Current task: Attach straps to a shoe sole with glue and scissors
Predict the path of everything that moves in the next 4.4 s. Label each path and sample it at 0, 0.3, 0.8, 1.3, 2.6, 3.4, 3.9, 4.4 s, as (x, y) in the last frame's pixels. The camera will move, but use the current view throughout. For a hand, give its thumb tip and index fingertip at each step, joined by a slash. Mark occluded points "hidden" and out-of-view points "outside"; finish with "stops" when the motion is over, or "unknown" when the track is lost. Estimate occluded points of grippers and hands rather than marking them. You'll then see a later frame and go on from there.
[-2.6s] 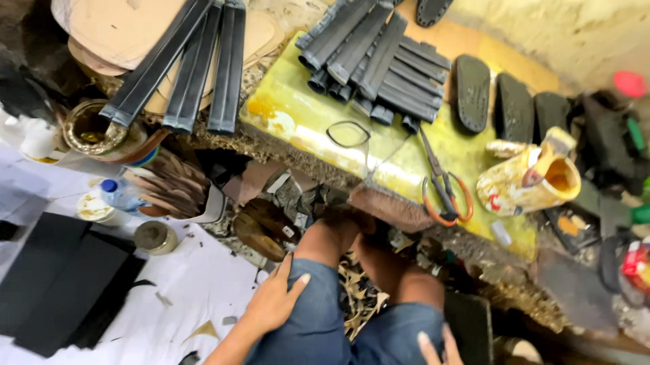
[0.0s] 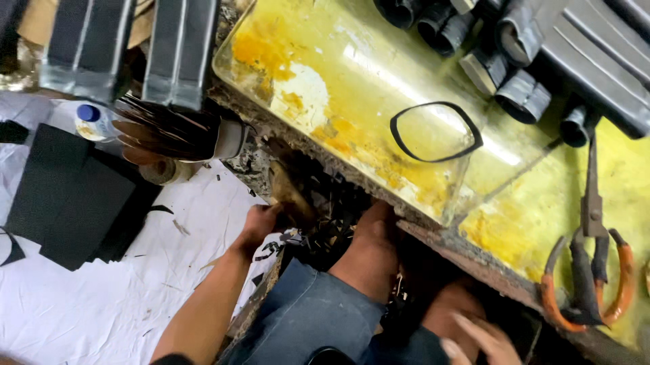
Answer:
wooden shoe last: (289, 193) (295, 249) outside (418, 319) (312, 287) outside (298, 352) outside
black perforated sole: (330, 357) (330, 357) outside (319, 307) (306, 323) outside outside outside
black rubber band: (436, 132) (436, 132) (436, 132) (436, 132) (436, 132) (436, 132) (436, 132) (358, 316)
left hand: (285, 210)/(282, 219) (281, 281)/(282, 290) outside/(334, 364) (295, 243)/(312, 243) (271, 229)/(274, 212) outside/(307, 250) outside/(308, 273) outside/(324, 296)
right hand: (441, 363)/(448, 331) (314, 323)/(300, 279) outside outside (346, 354)/(381, 315) outside (405, 274)/(471, 163) (378, 364)/(370, 338)

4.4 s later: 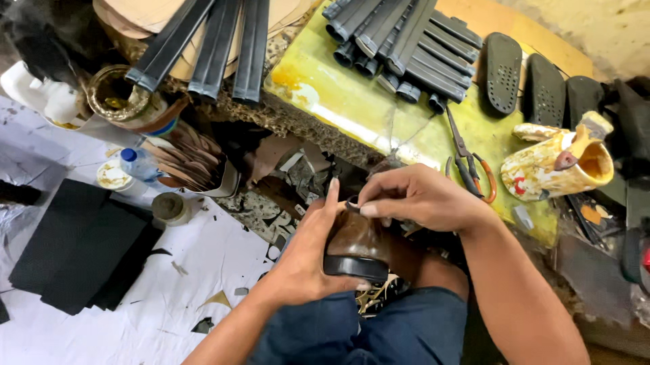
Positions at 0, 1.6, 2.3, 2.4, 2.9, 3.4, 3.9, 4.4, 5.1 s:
wooden shoe last: (355, 238) (374, 295) (336, 282) (358, 281) (345, 306) stops
black perforated sole: (355, 268) (338, 296) (306, 252) (326, 256) (295, 282) hidden hidden hidden hidden
black rubber band: (352, 206) (424, 341) hidden hidden hidden hidden hidden hidden hidden
black leather strap: (250, 49) (250, 49) (250, 49) (250, 49) (346, 41) (376, 220) (429, 226) (425, 224) (443, 225)
wooden-handled glue brush: (577, 145) (577, 145) (577, 145) (577, 145) (577, 145) (584, 144) outside (578, 201) (631, 135)
left hand: (369, 284)/(333, 178) (296, 231)/(306, 213) (321, 248)/(321, 240) (331, 254)/(329, 246) (276, 196)/(290, 191) (423, 157)/(429, 151) (496, 174)/(501, 166) (494, 171)/(501, 164) (496, 176)/(498, 170)
right hand: (366, 201)/(360, 202) (371, 358)/(403, 320) (314, 76)/(328, 29) (270, 106)/(271, 52) (366, 126)/(370, 99) (600, 153)/(590, 138) outside (566, 190)/(570, 186) (633, 142)/(635, 128)

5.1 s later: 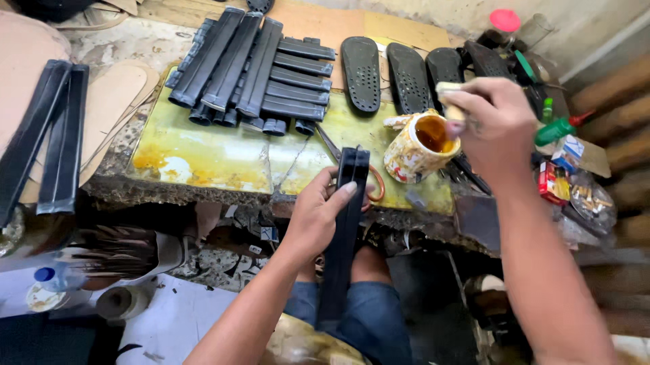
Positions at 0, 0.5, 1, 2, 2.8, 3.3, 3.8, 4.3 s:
wooden shoe last: (307, 346) (307, 346) (322, 347) (358, 286) hidden hidden outside hidden
black perforated sole: hidden hidden outside (353, 304) outside (360, 333) (341, 363) (345, 351)
black rubber band: hidden outside (375, 362) hidden hidden hidden hidden hidden
black leather strap: (342, 238) (402, 277) (404, 323) outside (428, 351) (464, 310) (459, 313) (321, 213)
wooden-handled glue brush: (453, 109) (425, 135) stops
left hand: (354, 186)/(360, 177) (328, 232)/(319, 189) (268, 336)/(266, 303) (316, 314)/(321, 288) (401, 316)/(392, 285) (375, 363)/(348, 299) outside/(369, 333) (367, 280)/(366, 276)
right hand: (454, 115)/(449, 105) (389, 277)/(385, 262) (387, 364)/(392, 340) (451, 341)/(456, 335) (437, 304)/(425, 308) (486, 286)/(460, 264) (498, 275)/(465, 245) (418, 197)/(405, 176)

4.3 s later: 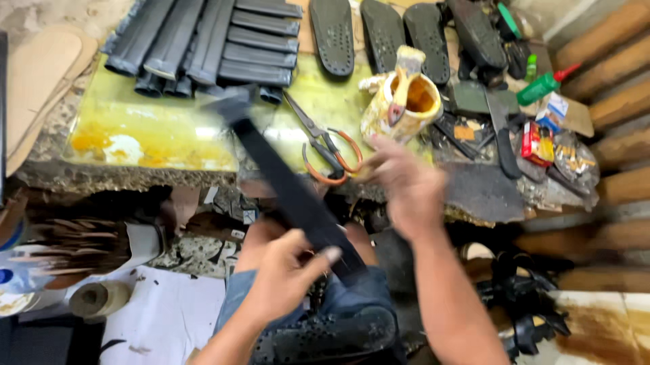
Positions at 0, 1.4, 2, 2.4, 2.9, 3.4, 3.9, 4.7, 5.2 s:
wooden shoe last: hidden hidden (318, 364) (336, 334) hidden hidden hidden hidden hidden
black perforated sole: (327, 335) (327, 335) (327, 335) (331, 321) (318, 296) (214, 270) (201, 262) (205, 262) (199, 259)
black leather strap: (289, 188) (208, 182) (349, 181) (452, 306) (453, 277) (324, 294) (277, 284) (275, 276) (269, 283)
wooden-handled glue brush: (403, 83) (443, 170) (407, 107) stops
left hand: (341, 255)/(341, 252) (304, 160)/(285, 149) (389, 246)/(382, 234) (341, 363)/(341, 305) (330, 332)/(331, 270) (247, 278)/(216, 238) (234, 269)/(201, 231) (243, 268)/(204, 230) (229, 272)/(199, 226)
right hand: (391, 162)/(377, 140) (398, 165)/(409, 153) (354, 169)/(340, 166) (455, 288)/(423, 275) (450, 269)/(452, 258) (308, 272)/(305, 262) (253, 268)/(252, 258) (255, 263)/(256, 256) (243, 265)/(242, 255)

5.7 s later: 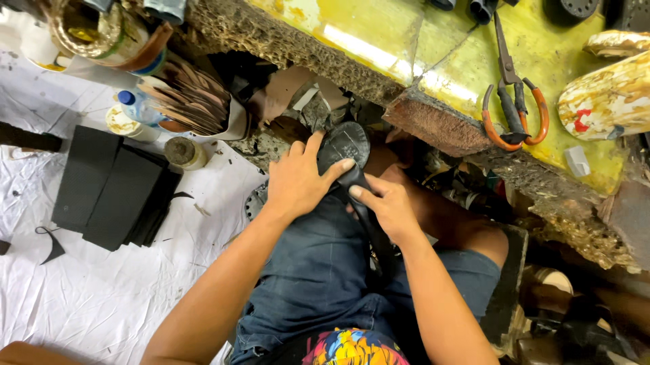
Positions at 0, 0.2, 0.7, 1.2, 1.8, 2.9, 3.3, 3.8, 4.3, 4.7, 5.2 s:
wooden shoe last: hidden hidden (318, 217) (319, 220) (326, 211) (287, 223) (383, 258) (404, 273) (432, 268) (456, 270) hidden
black perforated sole: (323, 167) (324, 163) (334, 174) (297, 209) (295, 193) (295, 192) (381, 231) (400, 238) (416, 237) (426, 236) (421, 239)
black rubber band: hidden hidden hidden hidden hidden hidden (421, 286) (422, 278) (463, 254) (465, 256) (468, 258)
black leather strap: (372, 225) (372, 219) (368, 205) (334, 184) (322, 202) (299, 242) (377, 262) (407, 245) (427, 292) (449, 255) (431, 299)
left hand: (348, 161)/(319, 130) (345, 153)/(317, 130) (361, 152)/(335, 125) (320, 158)/(332, 151) (308, 150)/(315, 132) (262, 196)/(267, 158) (331, 225)/(343, 206) (397, 268)/(390, 229) (413, 260)/(404, 243) (435, 271)/(418, 244) (406, 261)/(408, 253)
right hand: (350, 191)/(348, 178) (347, 183)/(344, 171) (353, 184)/(357, 167) (336, 189)/(337, 163) (323, 202)/(333, 166) (334, 233)/(345, 232) (410, 261)/(425, 258) (421, 251)/(433, 242) (445, 312)/(438, 302) (470, 247)/(470, 243) (442, 326)/(436, 320)

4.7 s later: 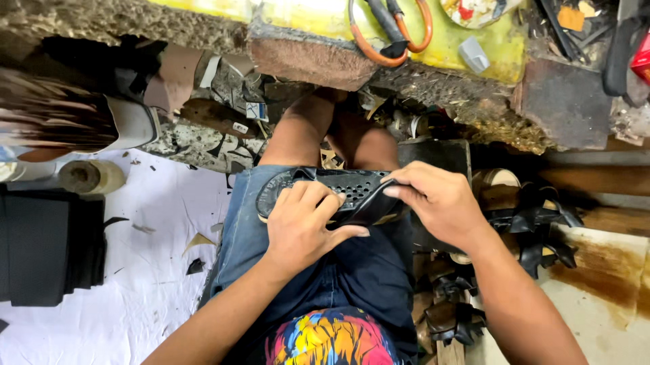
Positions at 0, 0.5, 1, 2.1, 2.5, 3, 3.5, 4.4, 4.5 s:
wooden shoe last: (376, 220) hidden hidden (360, 222) (369, 231) (361, 231) hidden hidden hidden
black perforated sole: (337, 195) (337, 199) (337, 203) (327, 197) (334, 201) (326, 200) (336, 228) stops
black leather strap: (371, 205) (360, 258) (373, 221) (363, 195) (372, 212) (361, 209) (376, 262) (368, 275) (376, 267)
orange-handled scissors: (389, 20) (389, 20) (389, 20) (403, 8) (465, 222) (447, 207) (431, 59) hidden hidden
left hand: (364, 225)/(340, 202) (336, 223)/(333, 215) (362, 233)/(344, 213) (358, 214)/(322, 206) (360, 229)/(328, 214) (357, 227)/(323, 212) (360, 257)/(335, 241) (350, 256)/(338, 247) (353, 260)/(337, 247)
right hand: (388, 189)/(388, 184) (376, 282)/(370, 277) (389, 202)/(388, 202) (398, 51)/(423, 15) (459, 250)/(459, 204) (438, 243)/(465, 205) (427, 60)/(453, 44) (395, 279)/(387, 273) (398, 267)/(388, 260)

